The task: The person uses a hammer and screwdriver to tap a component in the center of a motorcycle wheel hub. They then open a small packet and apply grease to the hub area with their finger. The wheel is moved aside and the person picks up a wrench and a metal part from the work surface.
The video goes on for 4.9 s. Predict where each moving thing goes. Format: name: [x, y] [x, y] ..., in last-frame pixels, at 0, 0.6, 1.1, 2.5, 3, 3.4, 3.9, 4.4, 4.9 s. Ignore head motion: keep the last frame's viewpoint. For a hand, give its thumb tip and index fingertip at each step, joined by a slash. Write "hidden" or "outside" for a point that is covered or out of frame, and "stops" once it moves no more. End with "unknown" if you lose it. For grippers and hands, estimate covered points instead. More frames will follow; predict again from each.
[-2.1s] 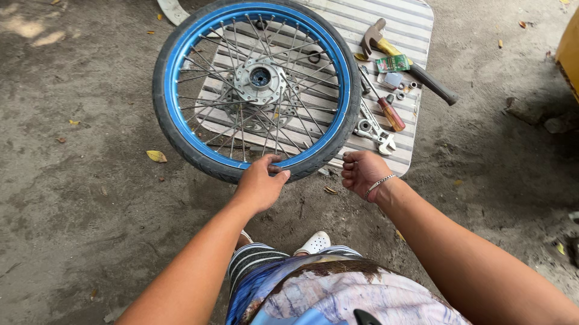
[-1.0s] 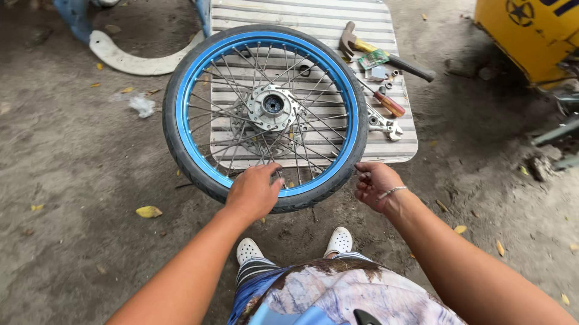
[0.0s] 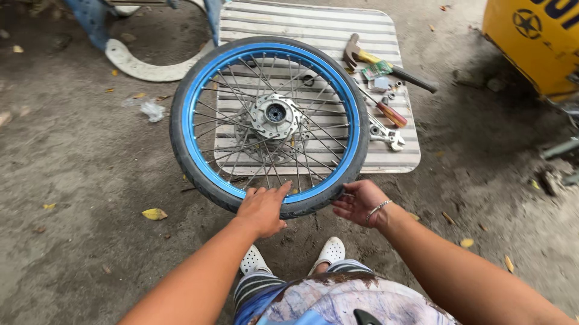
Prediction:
blue-rimmed spoked motorcycle wheel: [271, 122] [278, 113] [278, 88] [282, 104] [380, 108] [490, 154] [532, 168] [497, 160] [469, 166]
left hand: [284, 227]/[287, 181] [285, 207]/[293, 169] [302, 161]/[286, 121] [227, 53]/[239, 58] [319, 13]/[333, 30] [457, 51]/[451, 77] [508, 99]/[504, 120] [515, 121]/[505, 129] [517, 136]/[514, 144]
right hand: [346, 186]/[339, 191] [360, 159]/[353, 164] [352, 110]/[343, 125] [356, 108]/[350, 131] [509, 140]/[476, 164] outside outside outside [517, 141]/[534, 144]

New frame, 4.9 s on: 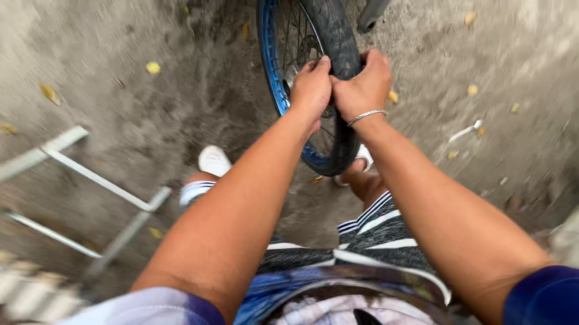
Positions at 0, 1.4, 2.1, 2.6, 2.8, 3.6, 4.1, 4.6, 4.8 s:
blue-rimmed spoked motorcycle wheel: [308, 72] [288, 71] [325, 88] stops
left hand: [326, 55]/[333, 60] [285, 93]/[282, 91] [214, 223]/[207, 199] outside outside outside outside outside outside
right hand: [329, 73]/[359, 61] [320, 88]/[341, 70] [237, 215]/[238, 192] outside/[148, 324] outside outside outside outside outside

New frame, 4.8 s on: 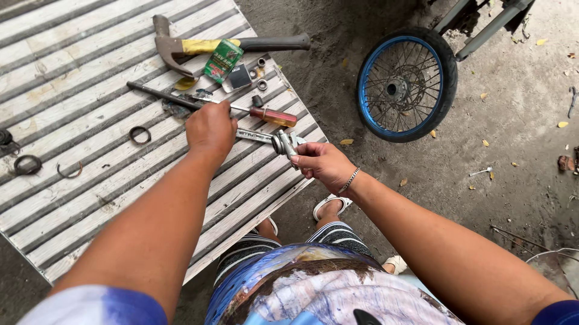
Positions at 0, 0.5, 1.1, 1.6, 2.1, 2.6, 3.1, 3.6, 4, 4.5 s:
long dark axle rod: [168, 97] [174, 102] [194, 124] [219, 133] [223, 133] [228, 130] [227, 134] [223, 131] [224, 131] [219, 136]
silver speedometer gear drive: [283, 144] [291, 140] [291, 134] [293, 136] [351, 90] [336, 104] [329, 119] [311, 100] [307, 121] [309, 114]
left hand: [236, 120]/[226, 115] [227, 125]/[218, 123] [220, 157]/[216, 156] [226, 177]/[221, 173] [233, 176]/[220, 176] [236, 175]/[222, 173] [236, 175]/[223, 172] [248, 154]/[237, 149] [242, 151]/[224, 145] [260, 97]/[254, 115]
right hand: [293, 159]/[291, 157] [303, 152]/[299, 152] [303, 147]/[293, 149] [302, 149]/[294, 152] [349, 107]/[351, 104] [338, 118]/[344, 113] [338, 120]/[343, 113] [330, 113]/[316, 117] [325, 131]/[313, 135] [325, 129]/[314, 128]

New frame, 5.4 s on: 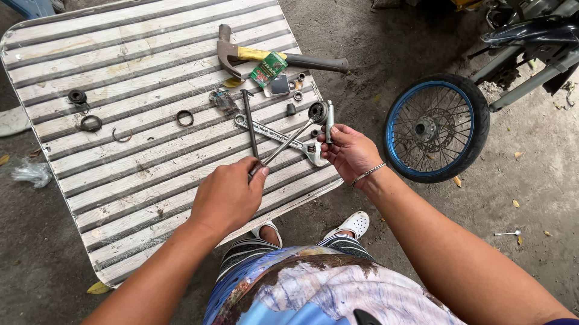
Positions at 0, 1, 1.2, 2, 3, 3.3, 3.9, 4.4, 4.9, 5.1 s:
silver speedometer gear drive: [321, 115] [323, 119] [325, 120] [327, 122] [328, 121] [325, 128] [332, 134] [327, 124] [331, 124] [331, 118]
red-handled screwdriver: [271, 156] [280, 157] [282, 158] [275, 151] [276, 146] [271, 145] [240, 117] [264, 150] [251, 140] [267, 151]
left hand: [266, 169]/[259, 173] [280, 166]/[272, 172] [282, 163]/[274, 174] [277, 151]/[264, 165] [277, 157]/[269, 153] [258, 157]/[259, 154] [232, 130]/[229, 125] [264, 164]/[258, 144] [252, 152]/[245, 129] [267, 164]/[263, 160]
right hand: [332, 128]/[325, 130] [333, 133]/[325, 132] [333, 135]/[325, 133] [338, 137]/[328, 134] [343, 134]/[333, 135] [343, 134]/[339, 144] [352, 138]/[342, 147] [346, 130]/[338, 138] stops

